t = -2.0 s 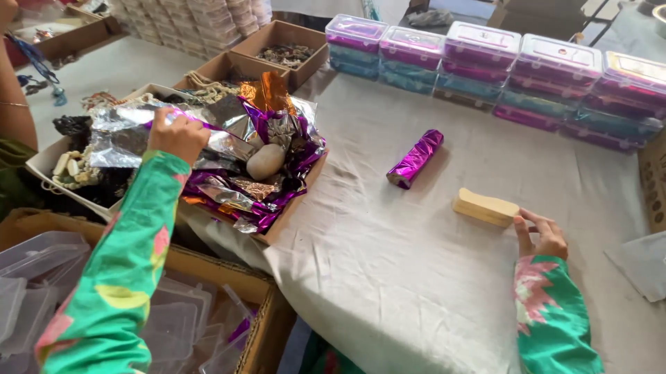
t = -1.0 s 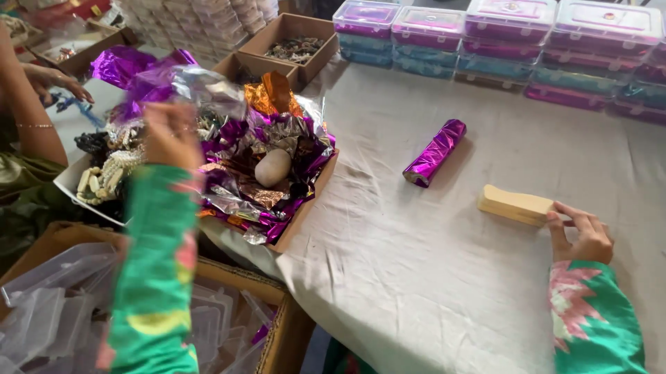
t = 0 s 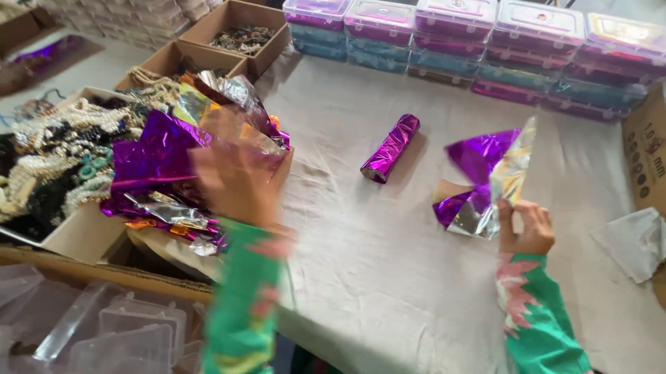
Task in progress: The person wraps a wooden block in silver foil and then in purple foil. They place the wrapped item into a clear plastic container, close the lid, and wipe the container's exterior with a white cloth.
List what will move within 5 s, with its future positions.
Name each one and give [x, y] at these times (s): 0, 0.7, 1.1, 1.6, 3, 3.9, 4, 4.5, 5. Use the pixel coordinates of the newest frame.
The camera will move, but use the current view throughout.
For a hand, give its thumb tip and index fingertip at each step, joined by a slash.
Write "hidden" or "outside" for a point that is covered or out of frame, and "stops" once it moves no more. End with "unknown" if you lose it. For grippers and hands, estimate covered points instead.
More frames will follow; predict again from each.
stack of wooden blocks: [447, 191] [447, 191] [447, 191] [447, 191] [447, 191] [447, 191] [447, 191] [480, 203] [481, 198]
purple and silver foil wrapper: [489, 179] [394, 205] [426, 182] [426, 182] [461, 160] [354, 131] [360, 138] [409, 175] [411, 193]
large creased purple foil sheet: [156, 166] [181, 164] [159, 154] [141, 166] [166, 172] stops
round grey stone: [217, 171] [217, 171] [208, 167] [207, 141] [219, 167] stops
left hand: [281, 150]/[243, 141] [212, 159]/[202, 160] [195, 162]/[187, 155] [192, 173]/[196, 166] [435, 175]/[418, 146] [337, 140]/[330, 155] [374, 157]/[363, 160] [440, 217]/[446, 205] [437, 224]/[451, 213]
right hand: [496, 203]/[507, 207] [354, 209]/[358, 202] [217, 185]/[224, 155] [194, 167]/[221, 122] [463, 175]/[466, 172] [479, 192]/[511, 183] [459, 201]/[493, 180] [466, 211]/[485, 187] [475, 217]/[495, 193]

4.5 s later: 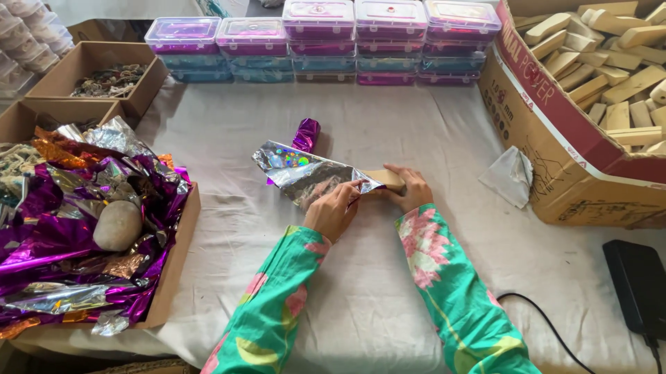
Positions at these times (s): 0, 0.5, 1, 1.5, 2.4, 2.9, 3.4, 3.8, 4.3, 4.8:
stack of wooden blocks: [383, 181] [383, 177] [403, 168] [396, 169] [380, 167] [375, 189] [373, 187] [369, 186] [370, 192] [371, 194]
purple and silver foil wrapper: [312, 175] [321, 191] [352, 174] [344, 169] [344, 161] [349, 158] [350, 159] [350, 159] [350, 159] [362, 167]
left hand: [356, 204]/[357, 192] [358, 210]/[365, 197] [389, 211]/[387, 202] [380, 207]/[380, 200] [381, 201]/[373, 190] [360, 183]/[353, 171] [363, 197]/[353, 173] [357, 199]/[352, 170] [357, 203]/[355, 176] [359, 206]/[359, 178]
right hand: [379, 191]/[387, 165] [388, 194]/[396, 168] [402, 178]/[419, 159] [398, 186]/[409, 159] [378, 186]/[392, 158] [377, 202]/[377, 176] [385, 183]/[394, 159] [401, 188]/[400, 163] [415, 172]/[413, 161] [404, 176]/[407, 157]

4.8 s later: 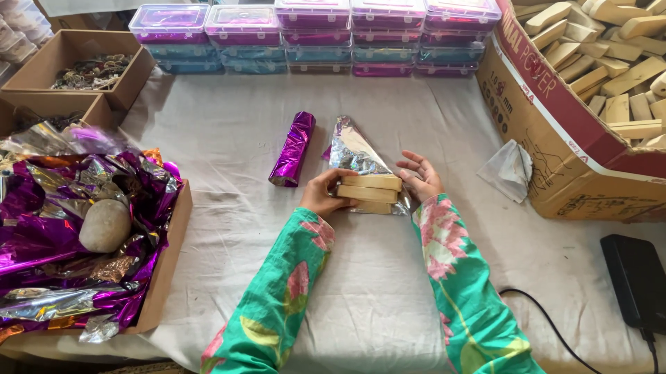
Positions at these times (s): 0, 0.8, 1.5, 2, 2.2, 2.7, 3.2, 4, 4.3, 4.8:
left hand: [356, 204]/[356, 175] [356, 205]/[355, 176] [357, 203]/[356, 174] [361, 201]/[354, 168] [359, 197]/[354, 170] [358, 196]/[353, 169] [359, 199]/[353, 173] [362, 201]/[354, 175] [375, 217]/[367, 175] [369, 212]/[366, 201]
right hand: [402, 172]/[405, 153] [400, 171]/[400, 153] [418, 154]/[417, 154] [401, 150]/[399, 137] [407, 154]/[415, 127] [412, 145]/[439, 115] [382, 200]/[392, 164] [390, 201]/[393, 169] [391, 199]/[394, 169] [390, 196]/[395, 163]

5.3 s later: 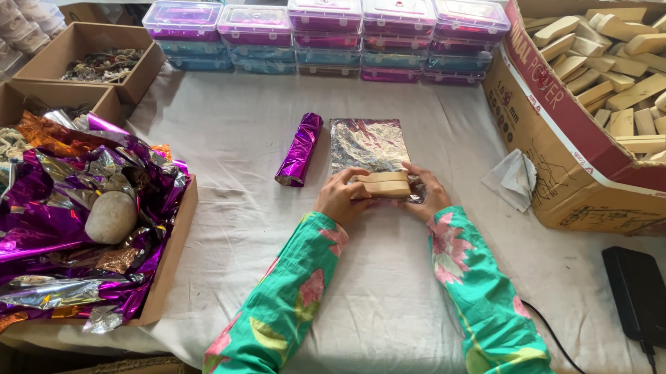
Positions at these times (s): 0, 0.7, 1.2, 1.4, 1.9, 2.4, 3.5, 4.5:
purple and silver foil wrapper: [370, 158] [376, 166] [378, 172] [378, 173] stops
left hand: [368, 202]/[363, 196] [365, 190]/[363, 177] [364, 181]/[357, 180] [364, 181]/[354, 182] [363, 179]/[355, 175] [362, 182]/[351, 168] [379, 199]/[371, 184] [363, 205]/[365, 174]
right hand: [392, 205]/[405, 163] [404, 188]/[407, 174] [405, 184]/[407, 184] [406, 189]/[408, 183] [408, 186]/[406, 185] [408, 183]/[406, 184] [409, 180]/[412, 173] [395, 204]/[396, 175]

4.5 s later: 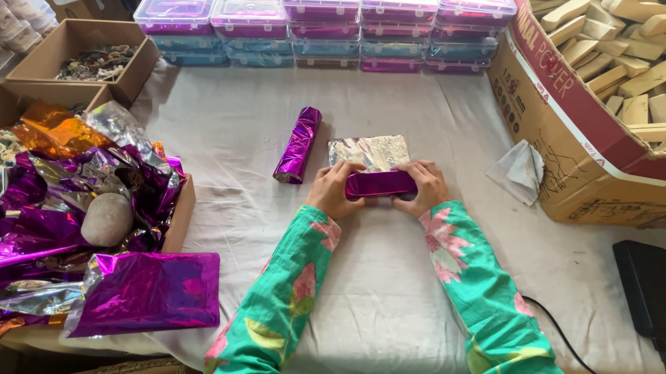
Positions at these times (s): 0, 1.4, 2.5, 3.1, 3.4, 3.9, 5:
smooth purple foil sheet: [146, 293] [146, 293] [146, 293] [146, 293] [146, 293] [146, 293] [253, 232]
left hand: [362, 200]/[363, 168] [362, 183]/[342, 178] [359, 183]/[346, 168] [359, 176]/[343, 173] [353, 171]/[337, 168] [372, 239]/[369, 215] [265, 265]/[234, 213]
right hand: [395, 198]/[395, 169] [401, 180]/[407, 175] [408, 176]/[411, 174] [408, 170]/[418, 155] [415, 164]/[419, 157] [417, 164]/[425, 150] [408, 167]/[417, 153]

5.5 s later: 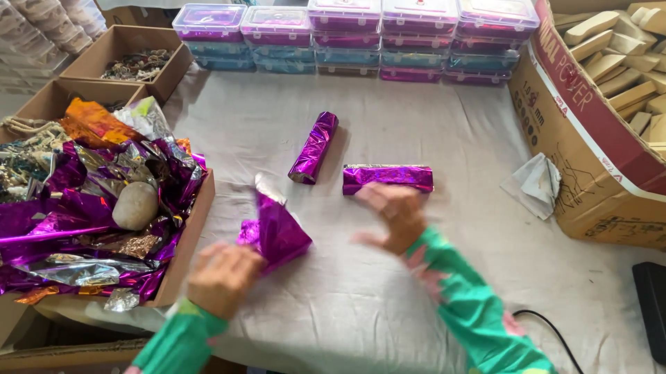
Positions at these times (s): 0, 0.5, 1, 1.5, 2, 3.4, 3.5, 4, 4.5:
smooth purple foil sheet: [275, 231] [286, 270] [328, 220] [328, 208] [327, 217] [141, 211] [146, 211] hidden hidden
small clear plastic container: hidden [275, 229] [277, 243] hidden hidden outside outside hidden hidden
left hand: [260, 266]/[258, 255] [282, 266]/[274, 226] [276, 265]/[259, 223] [91, 285]/[61, 248] unknown
right hand: [354, 233]/[363, 196] [326, 280]/[319, 245] [352, 239]/[355, 225] [354, 232]/[355, 219] [356, 236]/[349, 217] [147, 259]/[162, 216] [157, 258]/[161, 220] [397, 173]/[406, 154] [413, 178]/[426, 160]

